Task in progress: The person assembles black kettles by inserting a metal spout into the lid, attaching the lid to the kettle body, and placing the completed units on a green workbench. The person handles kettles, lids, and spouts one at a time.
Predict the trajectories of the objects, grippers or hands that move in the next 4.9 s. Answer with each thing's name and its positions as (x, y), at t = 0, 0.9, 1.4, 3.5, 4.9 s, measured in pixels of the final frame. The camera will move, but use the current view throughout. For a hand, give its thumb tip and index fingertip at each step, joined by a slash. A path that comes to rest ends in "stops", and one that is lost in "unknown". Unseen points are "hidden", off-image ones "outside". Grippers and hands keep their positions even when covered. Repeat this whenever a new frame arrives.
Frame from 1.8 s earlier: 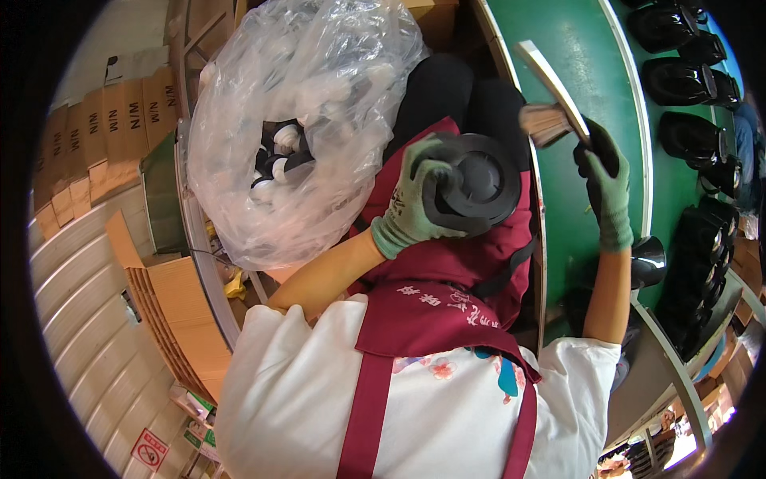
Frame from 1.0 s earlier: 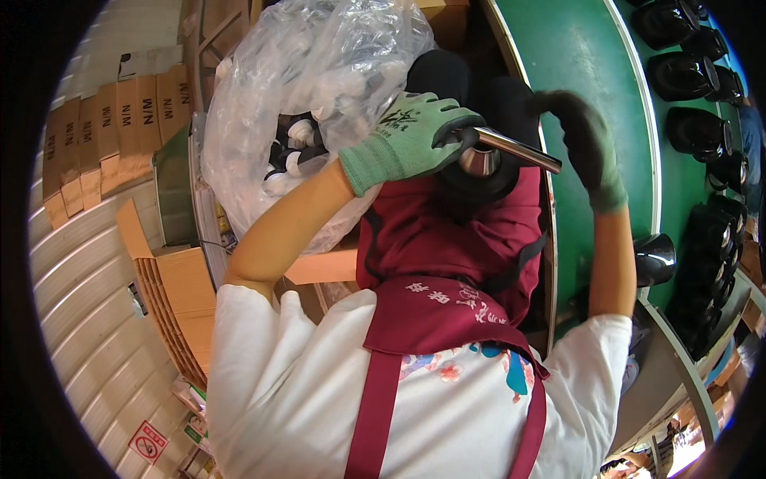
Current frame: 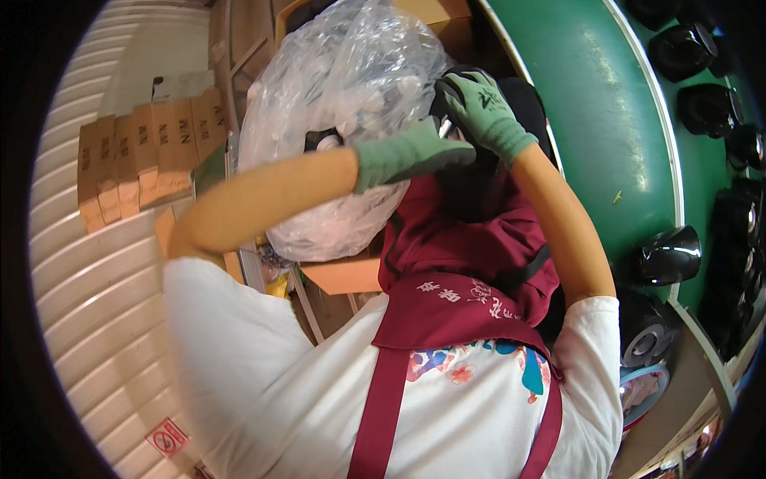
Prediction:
metal T-handle tool: (446, 128) (485, 140) (471, 142) (609, 126) (609, 126)
black kettle: (469, 182) (469, 182) (469, 182) (711, 154) (718, 140)
black kettle: (666, 257) (666, 257) (666, 257) (666, 257) (680, 245)
left hand: (461, 150)/(453, 150) (453, 138)/(480, 119) (467, 138)/(491, 127) (356, 66)/(324, 38) (512, 201)/(536, 182)
right hand: (443, 98)/(438, 84) (572, 54)/(556, 68) (479, 176)/(466, 154) (721, 179)/(729, 184) (649, 234)/(679, 285)

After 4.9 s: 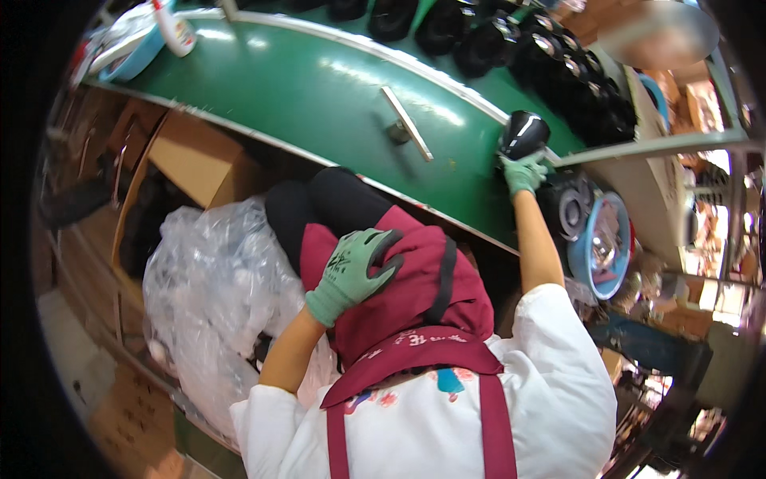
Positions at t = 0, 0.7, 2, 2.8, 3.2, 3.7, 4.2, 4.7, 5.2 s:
metal T-handle tool: (403, 126) (405, 109) (313, 260) (334, 235) (332, 225) (332, 228) (321, 227) (318, 248) (324, 267)
black kettle: (523, 137) (357, 242) (358, 258) stops
left hand: (395, 261)/(395, 232) (379, 274)/(328, 243) (297, 225)/(313, 212) (306, 242)/(302, 224) (312, 239)/(301, 217) (329, 258)/(308, 238) (340, 248)/(320, 248) (335, 264)/(326, 269) (317, 278)/(301, 276)
right hand: (496, 156)/(550, 154) (408, 128)/(412, 104) (350, 306)/(344, 287) (356, 230)/(318, 210) (357, 213)/(333, 198) (354, 206)/(316, 204) (311, 212)/(290, 210) (303, 222)/(285, 223) (294, 247)/(296, 240)

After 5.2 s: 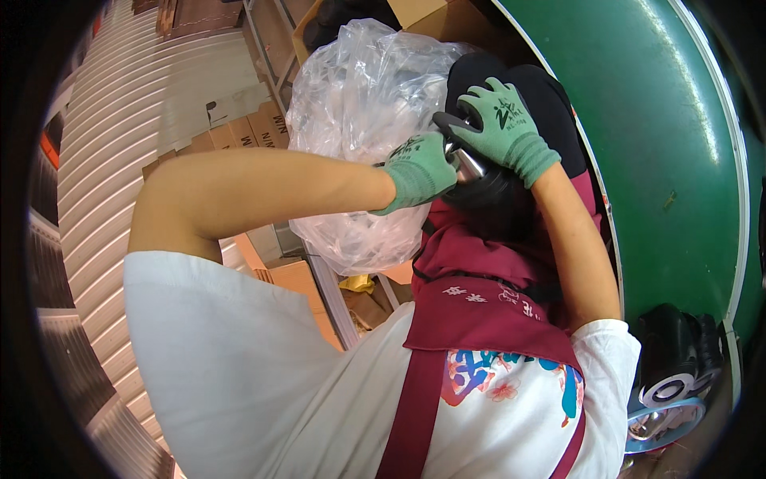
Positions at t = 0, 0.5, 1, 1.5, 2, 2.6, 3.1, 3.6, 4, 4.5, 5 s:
metal T-handle tool: (464, 162) (461, 164) (489, 143) (708, 203) (718, 222) (718, 222) (710, 194) (479, 153) (484, 151) (466, 161) (465, 152)
black kettle: (493, 198) (493, 198) (493, 198) (500, 184) (641, 89) (667, 84) stops
black kettle: (664, 365) (664, 365) (664, 365) (664, 365) (663, 360) (620, 313) (485, 177) (458, 201) stops
left hand: (453, 165)/(444, 149) (443, 168)/(459, 145) (477, 136)/(508, 96) (478, 213)/(470, 164) (637, 58)/(647, 69) (553, 202)/(587, 101) (494, 210)/(475, 138) (453, 157)/(418, 115) (475, 148)/(473, 132) (462, 153)/(471, 137) (482, 78)/(484, 49)
right hand: (451, 121)/(463, 114) (471, 141)/(487, 132) (522, 131)/(536, 123) (691, 212)/(695, 215) (646, 356)/(684, 379) (577, 330)/(638, 335) (694, 209)/(713, 201) (538, 152)/(515, 113) (525, 144)/(496, 104) (504, 148)/(516, 162) (506, 198)/(478, 172)

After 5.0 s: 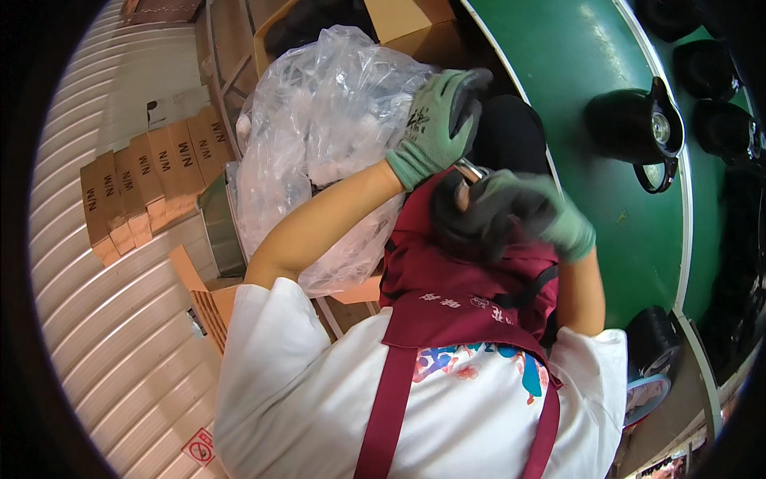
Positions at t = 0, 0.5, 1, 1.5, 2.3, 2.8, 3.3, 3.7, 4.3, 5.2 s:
metal T-handle tool: (469, 178) (471, 165) (483, 185) (473, 176) (605, 260) (667, 230) (666, 244) (665, 255) (663, 273) (663, 273)
black kettle: (467, 218) (467, 218) (467, 218) (467, 218) (479, 204) (490, 206) (627, 239) (656, 209) (657, 216) (657, 216)
left hand: (480, 107)/(486, 80) (533, 242)/(555, 207) (551, 279)/(545, 259) (512, 286)/(510, 270) (488, 227)/(477, 183) (460, 216)/(443, 168) (472, 194)/(458, 164) (346, 172)/(326, 163) (364, 168)/(350, 157) (347, 189)/(333, 169)
right hand: (509, 222)/(483, 198) (431, 159)/(414, 149) (448, 171)/(441, 160) (455, 157)/(444, 140) (645, 252)/(635, 243) (656, 244)/(677, 247) (627, 286)/(640, 271) (646, 245)/(660, 246) (538, 236)/(547, 223) (377, 223)/(370, 211)

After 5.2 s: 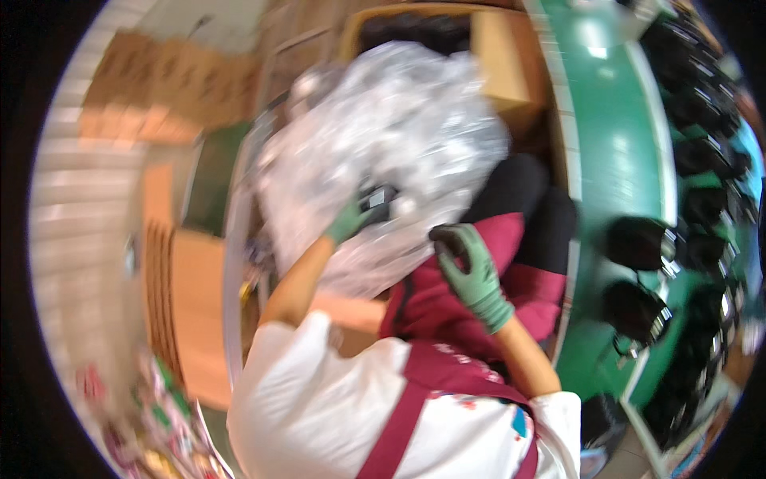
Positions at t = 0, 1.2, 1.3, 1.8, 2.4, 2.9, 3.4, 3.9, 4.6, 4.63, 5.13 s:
black and white kettle lid: (378, 201) (517, 215) (631, 265) (665, 330) stops
black and white kettle lid: hidden (494, 259) (598, 295) (653, 364) (730, 260) (734, 239) stops
black and white kettle lid: hidden (355, 213) (349, 215) (661, 221) (667, 251) (659, 245) (663, 249) (671, 251) (666, 249) (666, 250) (671, 245)
left hand: (377, 207)/(368, 182) (366, 222)/(357, 191) (360, 226)/(349, 197) (666, 245)/(670, 204) (630, 270)/(651, 199) (638, 269)/(655, 214) stops
right hand: (433, 249)/(431, 235) (473, 275)/(508, 235) (574, 303)/(611, 286) (675, 364)/(646, 350) (731, 258)/(736, 271) (658, 268)/(671, 219) (659, 273)/(669, 222) (665, 268)/(691, 217) (668, 276)/(665, 228) (669, 275)/(664, 230) (667, 255)/(693, 208)

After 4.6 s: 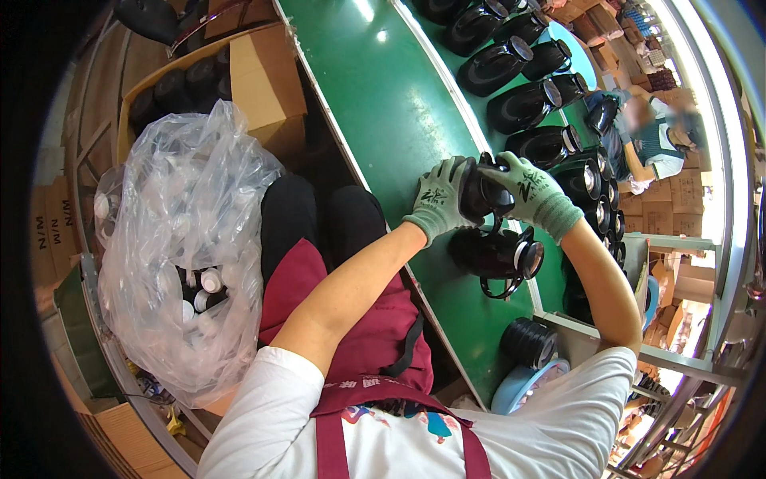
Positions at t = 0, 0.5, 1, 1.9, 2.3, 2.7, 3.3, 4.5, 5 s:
right hand: (506, 210)/(478, 173) (494, 194)/(505, 138) (488, 209)/(486, 162) (505, 214)/(498, 162) (500, 217)/(491, 165) (501, 209)/(498, 159) (498, 214)/(490, 161) (480, 199)/(501, 156) (475, 209)/(485, 156)

